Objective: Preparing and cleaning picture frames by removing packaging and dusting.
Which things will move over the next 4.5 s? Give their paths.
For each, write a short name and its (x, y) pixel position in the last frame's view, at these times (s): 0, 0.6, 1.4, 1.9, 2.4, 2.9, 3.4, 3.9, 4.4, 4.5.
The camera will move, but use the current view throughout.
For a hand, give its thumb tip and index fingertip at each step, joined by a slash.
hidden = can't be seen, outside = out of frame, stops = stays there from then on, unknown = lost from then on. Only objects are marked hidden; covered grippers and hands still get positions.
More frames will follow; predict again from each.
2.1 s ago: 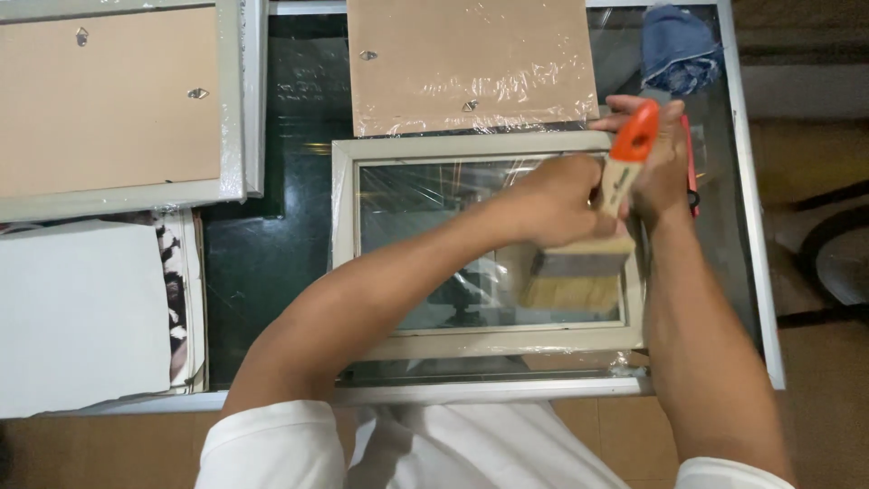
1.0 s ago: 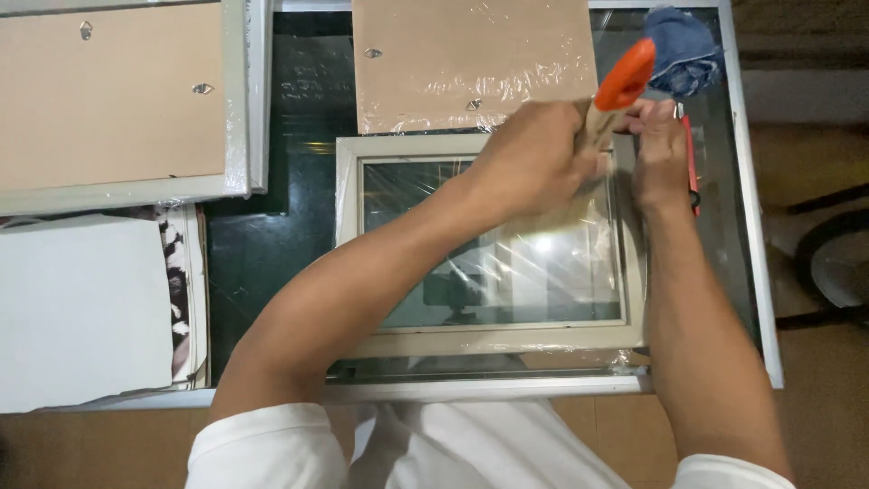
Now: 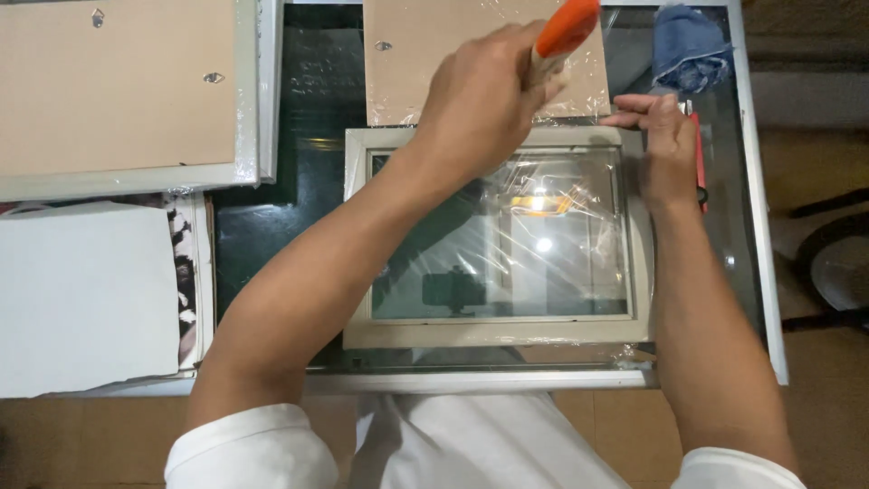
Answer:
wide paintbrush with orange-tipped wooden handle: (540, 71) (508, 147) (466, 184) (445, 200) (427, 248) (451, 92) (560, 138) (306, 146) (563, 154) (582, 162)
left hand: (552, 102)/(557, 66) (513, 163)/(519, 154) (479, 180)/(478, 169) (454, 194)/(455, 189) (439, 247)/(442, 241) (450, 64)/(448, 53) (565, 130)/(563, 122) (318, 137)/(309, 136) (559, 148)/(561, 145) (581, 164)/(581, 161)
right hand: (674, 96)/(623, 101) (669, 94)/(623, 101) (673, 94)/(616, 102) (674, 93)/(627, 100) (670, 95)/(627, 102) (677, 94)/(627, 98) (672, 98)/(627, 99) (648, 102)/(622, 102) (708, 96)/(629, 92) (721, 98)/(631, 85)

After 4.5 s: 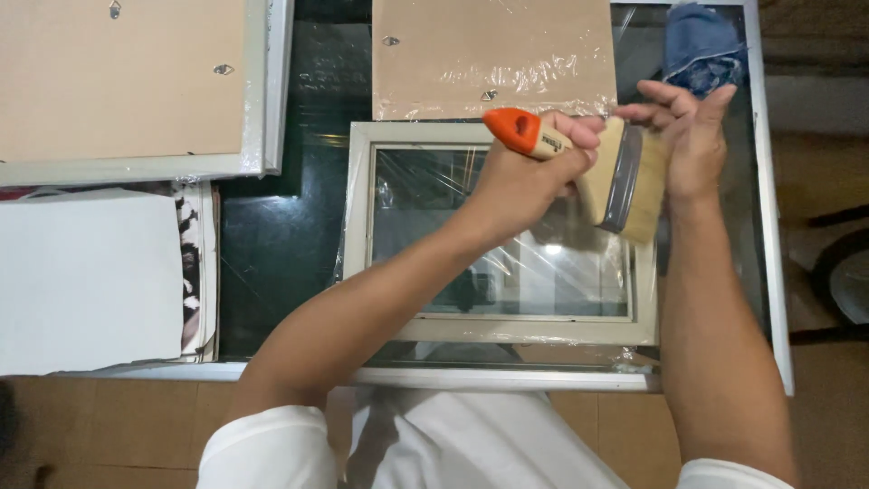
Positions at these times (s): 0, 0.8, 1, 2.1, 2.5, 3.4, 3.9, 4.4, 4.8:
wide paintbrush with orange-tipped wooden handle: (587, 163) (298, 199) (390, 220) (300, 283) (475, 255) (472, 346) (464, 314) (529, 213) (626, 198)
left hand: (586, 165)/(586, 163) (293, 193)/(291, 192) (389, 224)/(383, 216) (304, 283)/(287, 268) (470, 277)/(450, 249) (383, 140)/(378, 127) (383, 140)/(372, 127) (383, 135)/(368, 124) (385, 132)/(368, 124)
right hand: (729, 103)/(640, 88) (651, 106)/(624, 106) (652, 102)/(627, 102) (639, 126)/(644, 93) (472, 294)/(462, 241) (473, 345)/(446, 335) (470, 333)/(453, 316) (526, 235)/(519, 210) (617, 222)/(610, 193)

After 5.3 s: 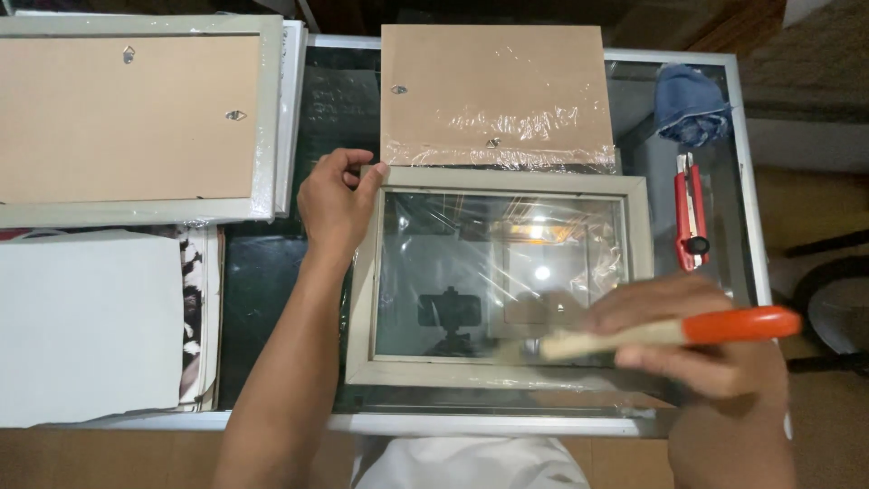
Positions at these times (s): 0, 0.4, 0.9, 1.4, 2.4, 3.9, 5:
wide paintbrush with orange-tipped wooden handle: (625, 340) (601, 318) (597, 326) (499, 325) (695, 242) (698, 204) (719, 199)
right hand: (629, 354)/(608, 335) (608, 336)/(587, 319) (613, 356)/(590, 324) (544, 345)/(537, 324) (768, 219)/(762, 221) (772, 203)/(762, 198) (758, 209)/(758, 205)

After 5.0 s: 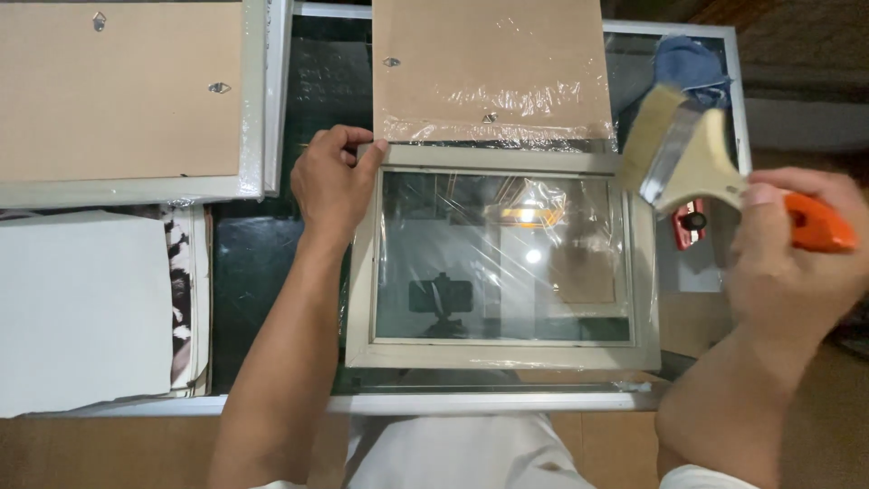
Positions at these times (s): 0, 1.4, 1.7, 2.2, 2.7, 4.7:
wide paintbrush with orange-tipped wooden handle: (720, 177) (789, 189) (519, 243) (606, 135) (751, 187) (724, 198)
left hand: (378, 146)/(366, 145) (370, 145)/(359, 135) (365, 146)/(356, 136) (333, 137)/(340, 123) (389, 157)/(368, 136) (383, 152)/(362, 136)
right hand: (759, 187)/(759, 183) outside (594, 229)/(579, 219) (676, 184)/(678, 161) (790, 205)/(774, 200) (838, 184)/(825, 184)

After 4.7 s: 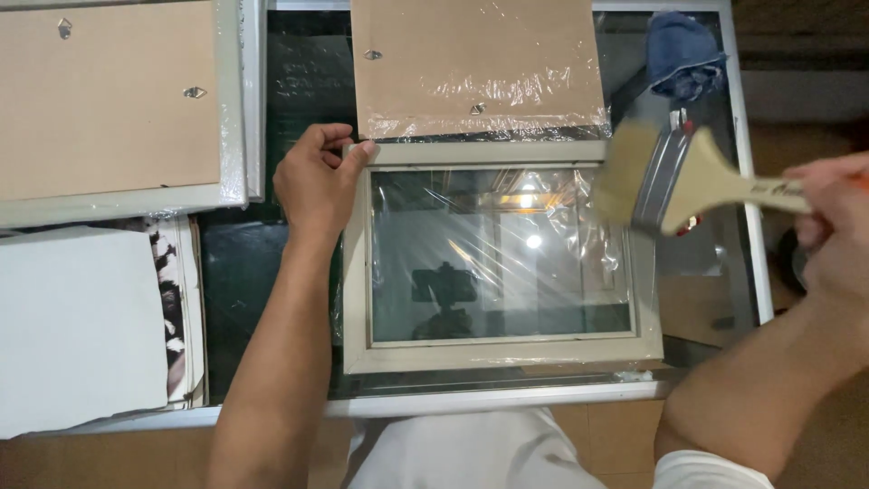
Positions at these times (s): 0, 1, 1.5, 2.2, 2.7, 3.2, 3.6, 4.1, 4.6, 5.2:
wide paintbrush with orange-tipped wooden handle: (717, 183) (563, 210) (524, 142) (477, 191) (730, 165) (601, 233) (452, 296) (610, 318) (642, 339) (678, 361)
left hand: (368, 151)/(346, 135) (370, 154)/(351, 142) (335, 144)/(339, 130) (328, 134)/(335, 128) (361, 146)/(345, 134) (353, 142)/(344, 136) (383, 168)/(361, 141) (375, 161)/(371, 145) (380, 162)/(364, 131) (384, 161)/(365, 138)
right hand: (832, 165)/(818, 166) (635, 203)/(620, 194) (600, 163)/(583, 143) (523, 173)/(519, 161) (782, 123)/(783, 124) (658, 207)/(659, 217) (513, 290)/(506, 271) (675, 326)/(681, 307) unknown

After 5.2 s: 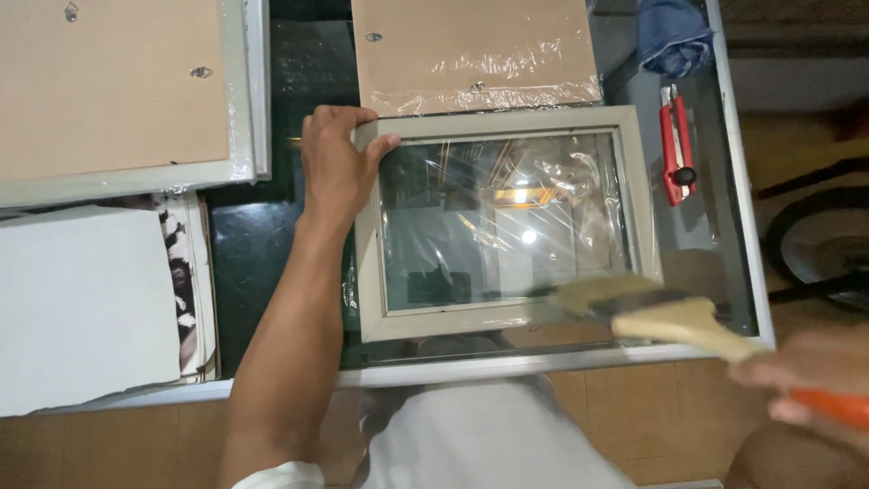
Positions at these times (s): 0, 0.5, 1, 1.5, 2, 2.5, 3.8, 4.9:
wide paintbrush with orange-tipped wooden handle: (686, 330) (590, 358) (518, 290) (486, 229) (422, 173) (530, 288) (264, 132) (291, 197)
left hand: (389, 142)/(370, 119) (384, 146)/(367, 122) (385, 146)/(365, 124) (359, 140)/(349, 111) (328, 133)/(345, 103) (464, 248)/(482, 183) (287, 105)/(282, 100) (315, 204)/(322, 192)
right hand: (758, 389)/(732, 377) (627, 423)/(607, 394) (542, 376)/(531, 340) (508, 309)/(495, 282) (447, 264)/(429, 239) (589, 277)/(558, 264) (675, 104)/(640, 73) (662, 107)/(622, 87)

